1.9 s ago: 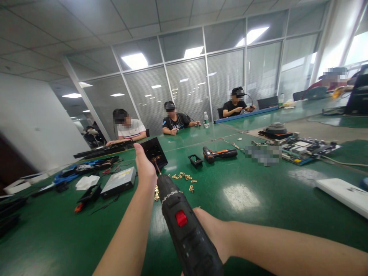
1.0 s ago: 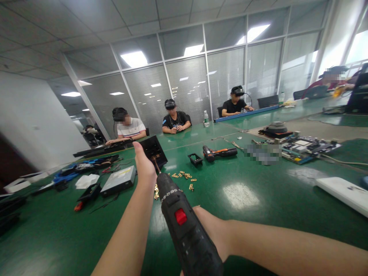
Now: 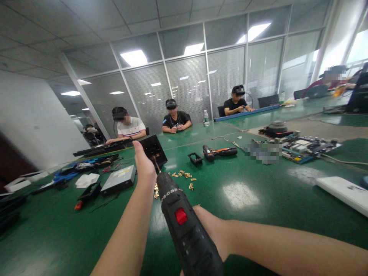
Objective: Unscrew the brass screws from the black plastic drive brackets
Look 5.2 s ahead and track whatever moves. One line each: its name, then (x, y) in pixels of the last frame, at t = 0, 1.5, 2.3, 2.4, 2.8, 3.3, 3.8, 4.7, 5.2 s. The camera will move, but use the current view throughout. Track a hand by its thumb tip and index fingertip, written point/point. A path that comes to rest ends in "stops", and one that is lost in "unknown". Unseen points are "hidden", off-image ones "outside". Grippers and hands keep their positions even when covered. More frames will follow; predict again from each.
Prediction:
right hand: outside/(191, 255) outside/(190, 256) outside/(190, 260) outside/(191, 258) outside/(188, 262) outside/(191, 260) outside/(189, 262) outside/(192, 259) outside/(192, 260)

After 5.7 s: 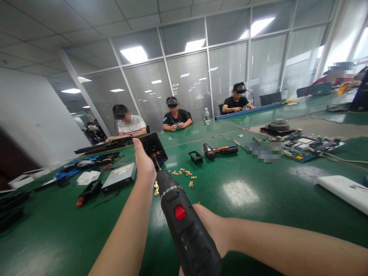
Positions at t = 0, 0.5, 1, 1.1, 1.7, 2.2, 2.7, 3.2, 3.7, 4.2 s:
right hand: outside/(189, 258) outside/(189, 259) outside/(190, 256) outside/(191, 256) outside/(195, 253) outside/(190, 257) outside/(194, 256) outside/(189, 253) outside/(166, 243) outside/(178, 250)

